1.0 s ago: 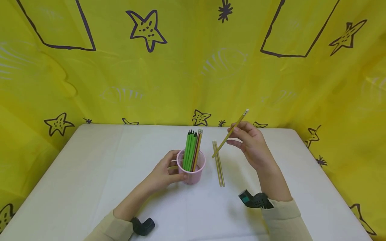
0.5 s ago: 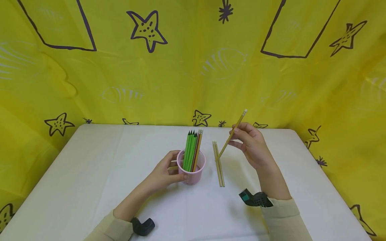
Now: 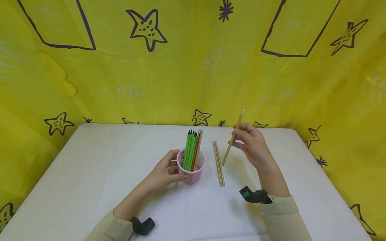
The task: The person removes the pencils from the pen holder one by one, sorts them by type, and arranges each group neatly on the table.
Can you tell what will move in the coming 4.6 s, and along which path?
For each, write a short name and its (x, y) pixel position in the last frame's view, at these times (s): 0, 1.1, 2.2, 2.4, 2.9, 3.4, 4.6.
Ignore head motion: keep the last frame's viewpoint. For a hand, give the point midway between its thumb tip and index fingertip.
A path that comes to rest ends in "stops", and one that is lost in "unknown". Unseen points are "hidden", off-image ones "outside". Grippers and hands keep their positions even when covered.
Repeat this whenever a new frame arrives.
yellow pencil: (233, 137) (232, 144) (228, 156) (227, 158) (226, 161) (223, 165) (223, 165)
right hand: (238, 130) (235, 136) (229, 145) (227, 146) (226, 149) (225, 148) (205, 147)

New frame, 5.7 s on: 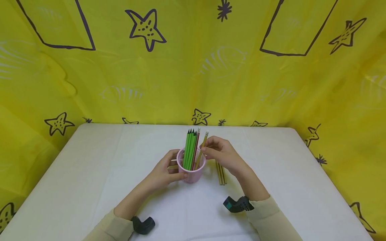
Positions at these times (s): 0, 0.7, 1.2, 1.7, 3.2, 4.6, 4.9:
yellow pencil: (202, 150) (207, 146) (212, 142) (225, 136) (242, 140) (235, 150) (233, 152)
right hand: (206, 149) (211, 144) (218, 138) (235, 132) (248, 132) (238, 141) (236, 143)

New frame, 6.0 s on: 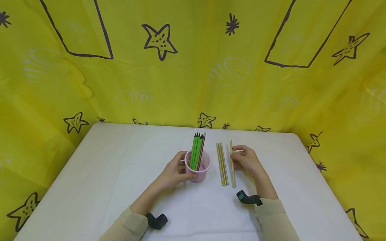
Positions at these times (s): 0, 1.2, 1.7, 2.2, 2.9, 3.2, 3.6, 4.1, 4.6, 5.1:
red pencil: (201, 151) (201, 151) (201, 151) (201, 151) (201, 151) (203, 152) (207, 153) (215, 149) (231, 140) (236, 140)
right hand: (235, 152) (231, 153) (230, 151) (222, 147) (207, 147) (207, 151) (210, 153) (220, 144) (239, 137) (243, 137)

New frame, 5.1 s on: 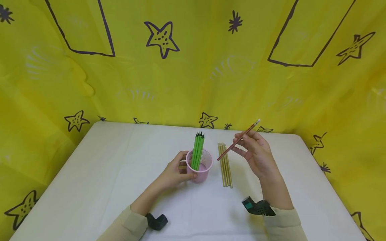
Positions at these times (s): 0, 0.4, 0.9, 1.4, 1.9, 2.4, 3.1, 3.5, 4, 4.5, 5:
red pencil: (239, 139) (241, 140) (240, 141) (239, 141) (240, 142) (240, 143) (241, 147) (240, 150) (239, 154) (238, 157) (236, 160)
right hand: (246, 136) (247, 135) (247, 136) (246, 136) (246, 136) (246, 137) (245, 139) (245, 141) (243, 145) (241, 147) (239, 150)

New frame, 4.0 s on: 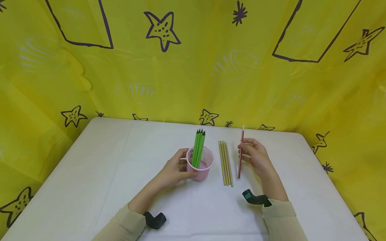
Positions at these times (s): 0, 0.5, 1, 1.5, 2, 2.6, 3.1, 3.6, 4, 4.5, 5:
red pencil: (241, 152) (240, 155) (238, 159) (237, 161) (231, 153) stops
left hand: (198, 163) (198, 162) (198, 162) (198, 162) (198, 162) (197, 162) (196, 160) (195, 158) (191, 145) (199, 139) (199, 141)
right hand: (244, 143) (243, 145) (241, 148) (239, 150) (238, 149) (214, 156) (206, 159) stops

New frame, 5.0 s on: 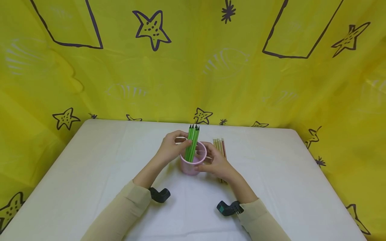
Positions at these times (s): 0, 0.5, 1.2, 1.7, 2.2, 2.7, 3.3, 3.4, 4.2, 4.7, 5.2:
green pencil: (188, 143) (186, 141) (176, 131) (161, 133) (155, 138) (152, 140) (151, 147) (150, 147) (144, 149) (139, 154) (138, 157)
left hand: (193, 140) (189, 136) (181, 127) (166, 130) (161, 134) (156, 132) (155, 134) (154, 135) (148, 138) (145, 142) (142, 144)

